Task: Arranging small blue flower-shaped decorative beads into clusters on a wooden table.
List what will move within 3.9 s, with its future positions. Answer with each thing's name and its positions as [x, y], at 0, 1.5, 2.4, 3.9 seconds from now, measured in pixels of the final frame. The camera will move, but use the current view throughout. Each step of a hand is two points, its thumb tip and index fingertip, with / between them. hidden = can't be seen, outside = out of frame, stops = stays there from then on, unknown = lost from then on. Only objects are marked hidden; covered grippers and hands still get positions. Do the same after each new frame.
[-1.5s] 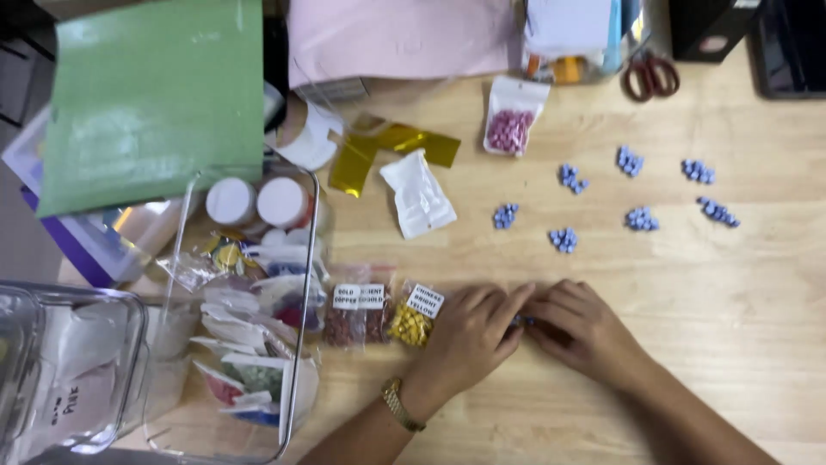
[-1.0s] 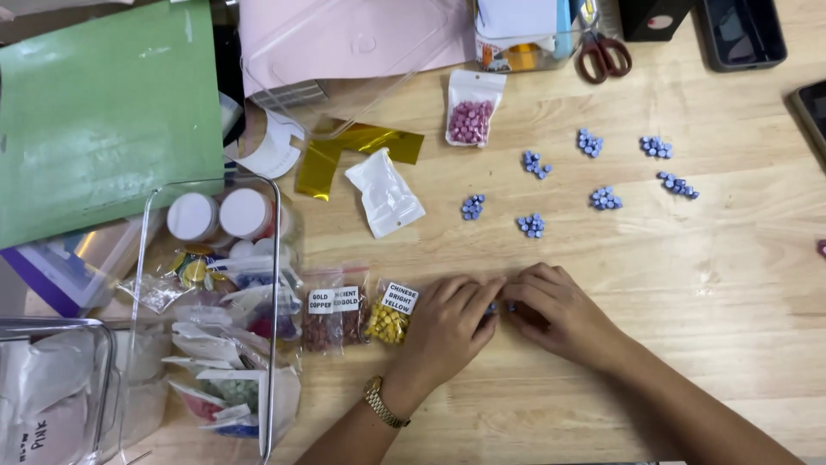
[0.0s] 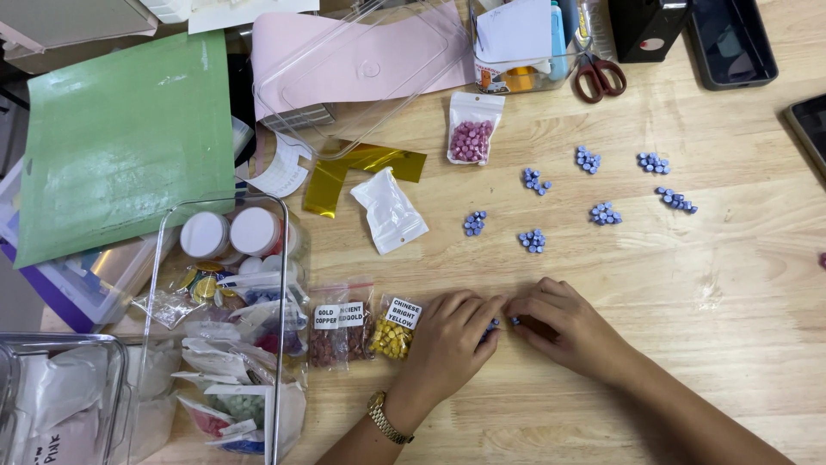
right hand: [514, 325]/[509, 316] [527, 311]/[521, 306] [522, 325]/[517, 318] [528, 324]/[521, 315]

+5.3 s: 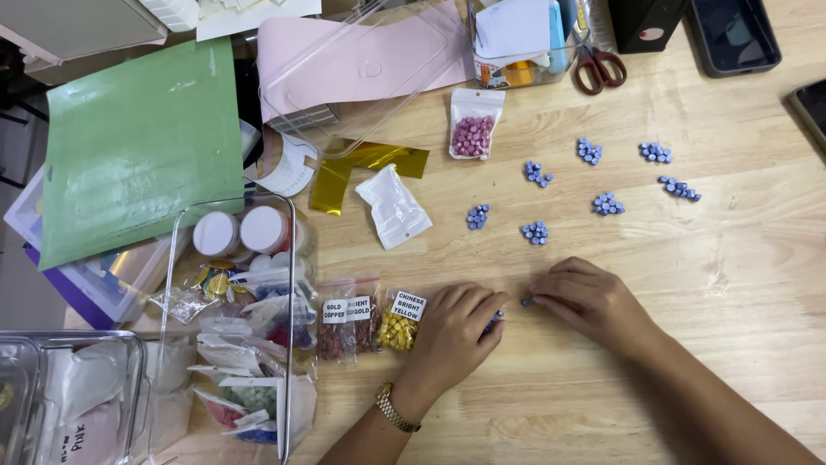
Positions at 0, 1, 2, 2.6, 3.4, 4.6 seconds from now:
loose pile of blue beads: [494, 319] [481, 318] [477, 305] [478, 308] [474, 318] [471, 322]
left hand: [501, 316]/[507, 298] [494, 309]/[503, 291] [477, 318]/[481, 316] [479, 318]/[482, 310] [460, 301]/[474, 305] [448, 292]/[456, 301]
right hand: [537, 300]/[532, 290] [530, 299]/[525, 297] [491, 310]/[492, 299] [514, 303]/[511, 292] [492, 305]/[483, 294] [478, 296]/[466, 288]

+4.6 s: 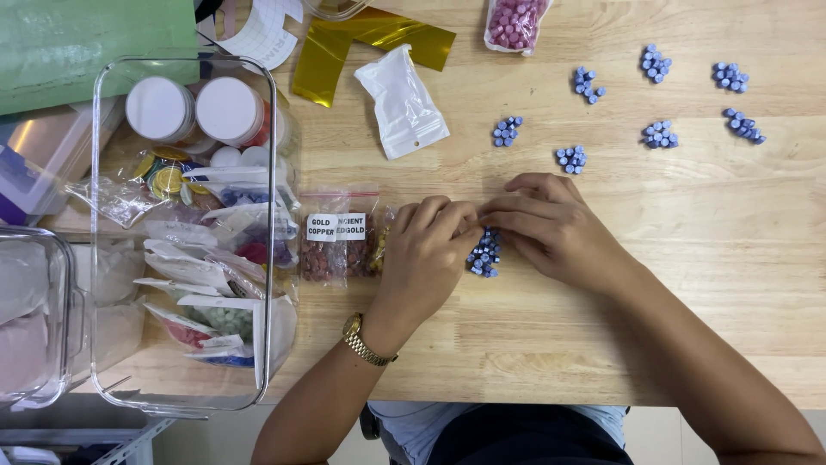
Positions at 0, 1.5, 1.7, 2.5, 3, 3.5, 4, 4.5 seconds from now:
small cluster of blue beads: hidden hidden hidden [563, 237] [615, 220] [670, 202] [729, 182] [723, 188]
left hand: [470, 222]/[476, 232] [476, 229]/[478, 236] [480, 229]/[478, 234] [482, 229]/[479, 237] [480, 230]/[482, 237] [465, 228]/[481, 239] [468, 238]/[492, 238] [477, 240]/[500, 235]
right hand: [500, 228]/[488, 219] [506, 241]/[498, 231] [499, 241]/[492, 237] [537, 234]/[535, 226] [538, 253]/[525, 241] [652, 221]/[634, 207] [727, 212]/[723, 191] [751, 235]/[773, 208]

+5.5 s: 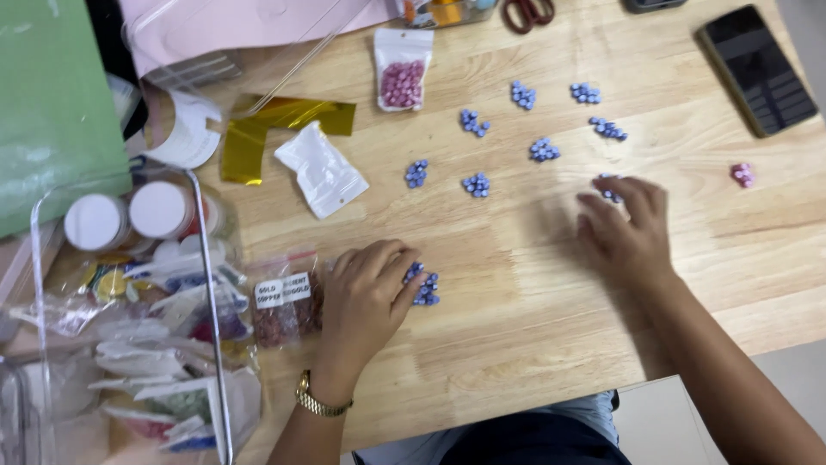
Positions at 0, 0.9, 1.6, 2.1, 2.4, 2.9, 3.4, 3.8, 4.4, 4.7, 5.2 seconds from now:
loose pile of blue beads: [423, 285] [420, 294] [403, 289] [394, 296] stops
left hand: [424, 272]/[418, 257] [428, 305]/[421, 265] [421, 311]/[400, 266] [417, 310]/[402, 270] [416, 308]/[403, 271] [418, 313]/[400, 267] [415, 315]/[391, 280] [415, 315]/[384, 281] [418, 314]/[389, 292] [417, 312]/[390, 290] [417, 315]/[389, 297]
right hand: [583, 212]/[582, 199] [428, 283]/[421, 280] [448, 277]/[445, 268] [418, 278]/[414, 274] [445, 271]/[442, 266] [426, 280]/[418, 274] [412, 282]/[410, 277] [459, 272]/[456, 264] [428, 306]/[422, 296] [433, 301]/[431, 291] [470, 272]/[467, 263]

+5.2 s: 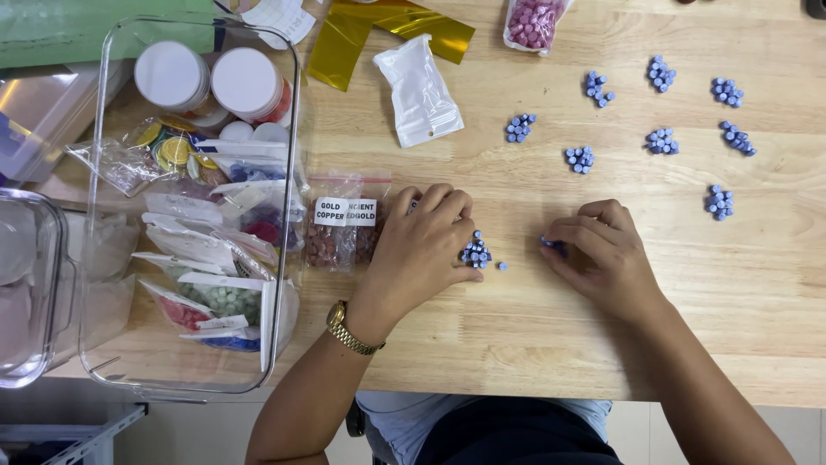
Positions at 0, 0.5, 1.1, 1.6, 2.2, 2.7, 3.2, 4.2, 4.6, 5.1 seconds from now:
small cluster of blue beads: [550, 242] hidden hidden [537, 239] [597, 220] [616, 221] [639, 221] stops
left hand: [476, 276]/[454, 250] [474, 276]/[455, 248] [474, 280]/[450, 248] [476, 283]/[450, 250] [478, 279]/[444, 254] [476, 280]/[455, 236] [453, 268]/[458, 233] [458, 254]/[452, 243] stops
right hand: [545, 248]/[546, 238] [492, 263]/[493, 252] [507, 266]/[507, 252] [525, 242]/[528, 227] [573, 212]/[578, 204] [604, 214]/[611, 208] [479, 239]/[472, 236] [484, 259]/[482, 247] [496, 253]/[491, 240] [492, 249]/[492, 239]

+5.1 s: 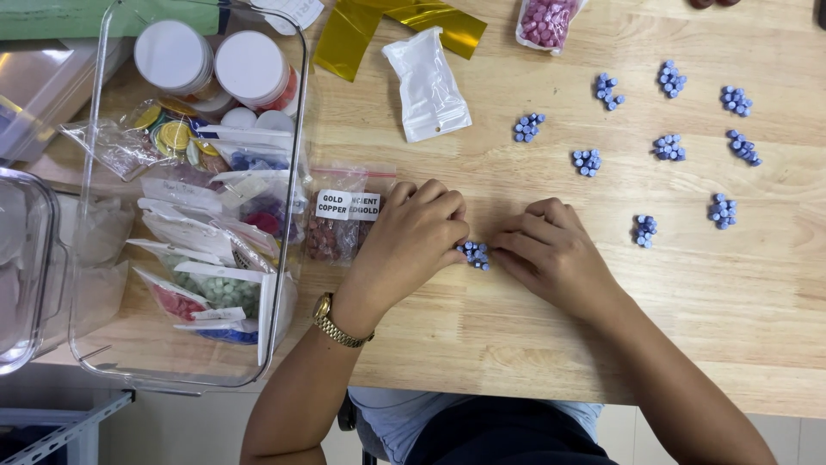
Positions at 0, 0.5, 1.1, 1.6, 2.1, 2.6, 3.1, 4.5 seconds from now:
right hand: [494, 251]/[494, 242] [515, 238]/[516, 223] [480, 260]/[477, 245] [488, 252]/[486, 236] [515, 235]/[519, 221] [480, 274]/[479, 266] [502, 259]/[503, 249] [479, 252]/[482, 244]

